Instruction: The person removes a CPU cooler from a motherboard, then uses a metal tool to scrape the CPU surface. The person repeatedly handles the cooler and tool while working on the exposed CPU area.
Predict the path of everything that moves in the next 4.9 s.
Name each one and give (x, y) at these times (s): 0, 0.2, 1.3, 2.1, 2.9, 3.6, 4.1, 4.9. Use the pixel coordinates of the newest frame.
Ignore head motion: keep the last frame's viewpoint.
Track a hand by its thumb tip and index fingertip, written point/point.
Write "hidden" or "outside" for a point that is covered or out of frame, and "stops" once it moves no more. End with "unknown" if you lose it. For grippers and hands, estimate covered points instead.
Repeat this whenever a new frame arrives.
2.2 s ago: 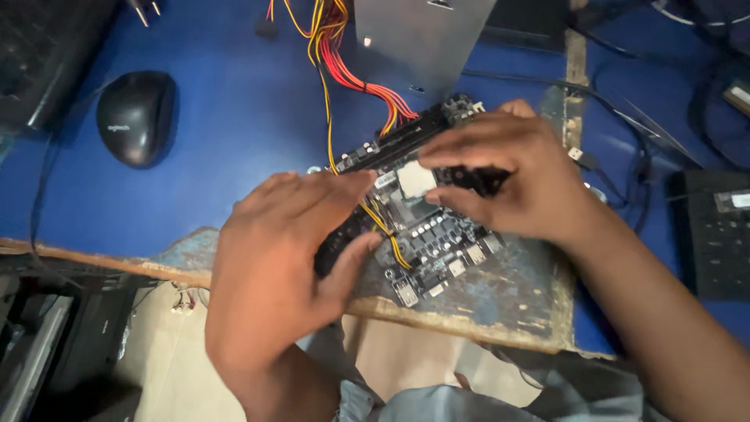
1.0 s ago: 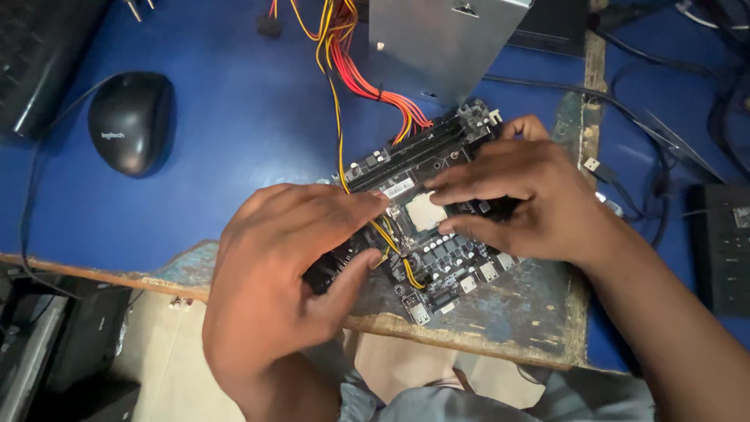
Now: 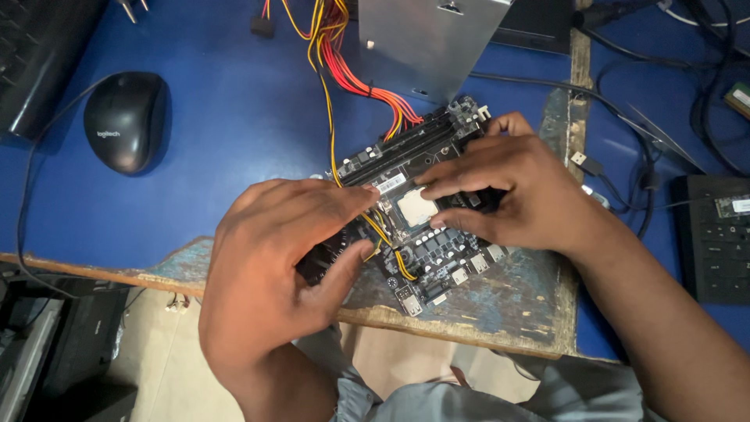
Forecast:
left hand: (364, 251)/(363, 196) (364, 251)/(363, 197) (362, 246)/(365, 198) (361, 244)/(363, 196) (362, 243)/(365, 195) (362, 245)/(365, 195) (362, 244)/(366, 194) (377, 240)/(379, 178)
right hand: (438, 232)/(427, 202) (437, 231)/(426, 201) (436, 232)/(423, 206) (435, 228)/(427, 209) (440, 225)/(427, 210) (471, 227)/(422, 215) (469, 229)/(413, 217) (486, 194)/(441, 173)

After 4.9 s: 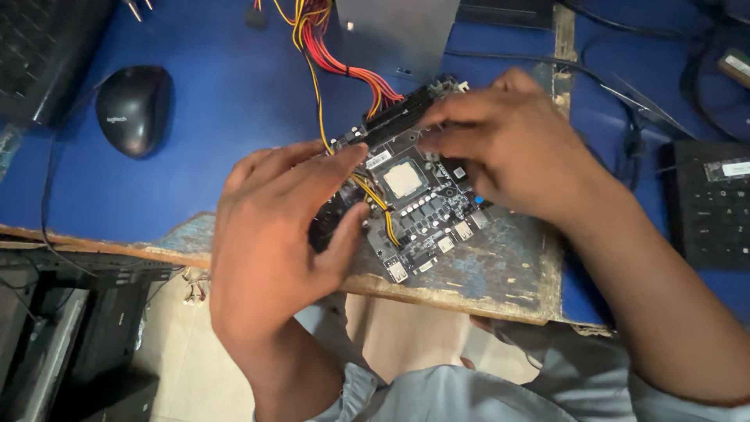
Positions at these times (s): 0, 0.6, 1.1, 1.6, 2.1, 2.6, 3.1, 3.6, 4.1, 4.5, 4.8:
left hand: (359, 213)/(356, 151) (361, 211)/(366, 160) (349, 200)/(346, 164) (379, 202)/(389, 140) (367, 206)/(384, 130) (368, 214)/(388, 132) (370, 216)/(392, 138) (370, 218)/(394, 141) (365, 222)/(392, 142) (404, 201)/(400, 126) (439, 186)/(441, 117)
right hand: (470, 169)/(424, 150) (475, 140)/(435, 118) (475, 140)/(435, 122) (459, 135)/(431, 116) (442, 164)/(403, 146) (448, 160)/(406, 140) (444, 169)/(415, 156) (447, 158)/(419, 151) (485, 101)/(474, 90) (567, 48)/(560, 19) (571, 61)/(582, 18)

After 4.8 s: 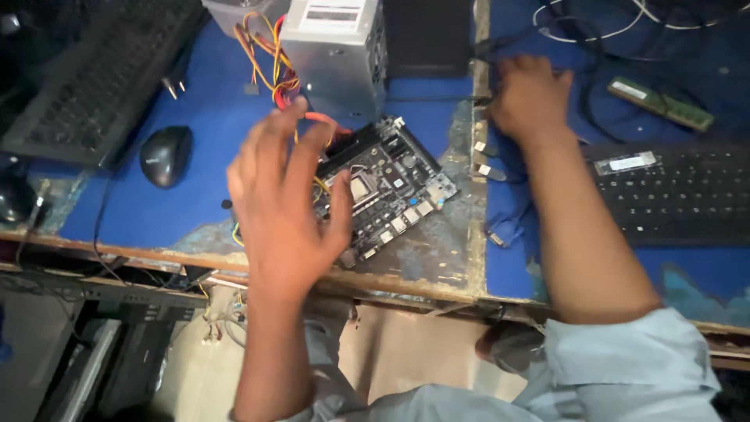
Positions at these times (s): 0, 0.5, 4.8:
left hand: (340, 175)/(324, 128) (385, 2)/outside unknown
right hand: (500, 96)/(502, 64) (495, 79)/(498, 36) (556, 81)/(578, 58)

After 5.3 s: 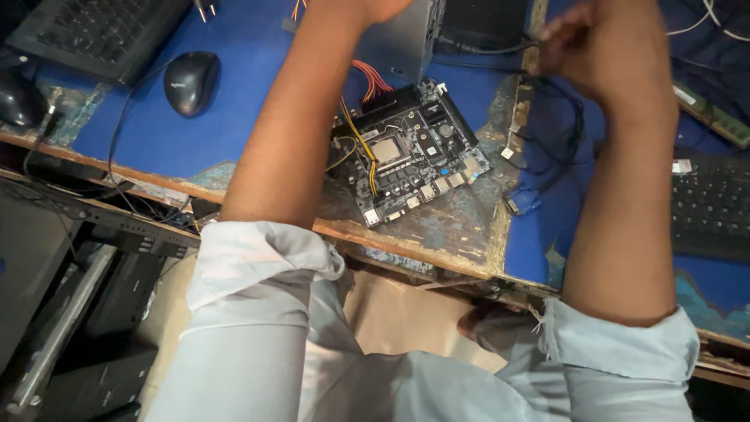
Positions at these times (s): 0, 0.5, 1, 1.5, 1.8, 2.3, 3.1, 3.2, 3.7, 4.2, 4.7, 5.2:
metal tweezers: hidden (469, 43) (477, 50) (461, 60) (453, 65) (464, 41) (457, 46) (458, 48) (461, 50) (474, 37) (500, 23) (500, 16)
right hand: (551, 59)/(561, 46) (466, 32)/(495, 14) (469, 41)/(499, 21) (463, 41)/(495, 39) (450, 53)/(479, 52) (448, 47)/(472, 23) (443, 46)/(460, 33) (447, 47)/(463, 33) (452, 41)/(468, 26) (466, 30)/(478, 21) (498, 14)/(488, 46) (500, 7)/(488, 41)

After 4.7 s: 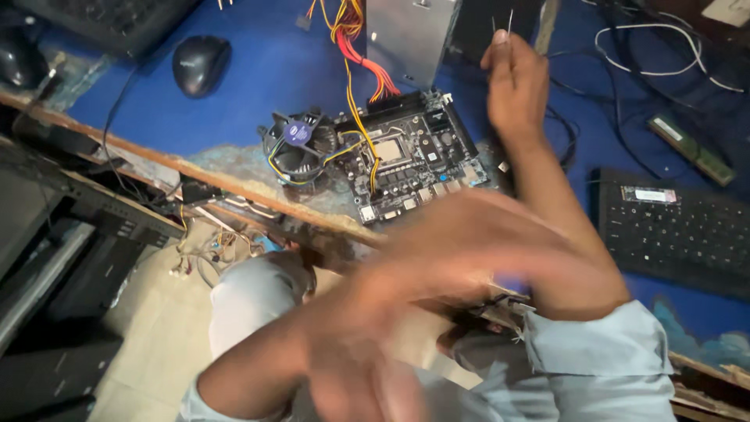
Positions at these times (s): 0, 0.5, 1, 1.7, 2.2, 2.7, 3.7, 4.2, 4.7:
metal tweezers: (503, 45) (505, 38) (500, 38) (484, 42) (469, 59) (472, 60) (459, 65) (457, 68) (482, 66)
left hand: (439, 254)/(473, 232) (649, 15)/(584, 44) outside (232, 139)/(259, 97) (189, 82)/(252, 79) (226, 84)/(273, 94) (238, 82)/(282, 96) (241, 84)/(282, 97) (237, 87)/(272, 97)
right hand: (502, 35)/(489, 65) (506, 28)/(490, 60) (499, 27)/(484, 59) (484, 34)/(483, 72) (471, 36)/(469, 55) (473, 33)/(479, 56) (457, 50)/(476, 51) (462, 47)/(470, 58) (504, 43)/(498, 52)

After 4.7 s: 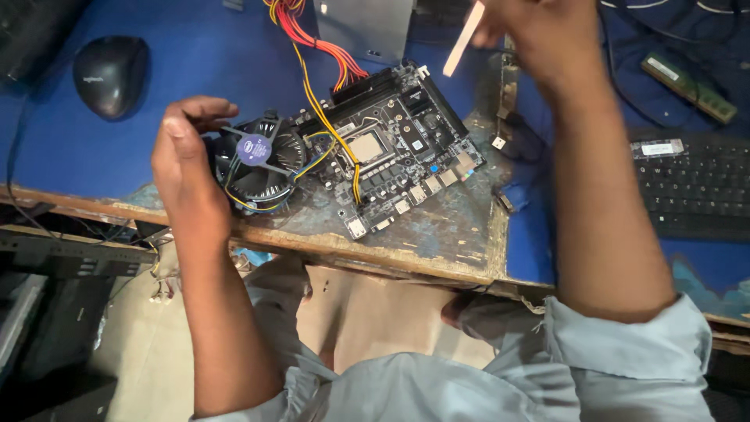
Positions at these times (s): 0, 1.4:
metal tweezers: (468, 29) (481, 53)
left hand: (171, 119)/(222, 115) (384, 214)/(365, 214)
right hand: outside/(486, 9) (494, 22)/(490, 29)

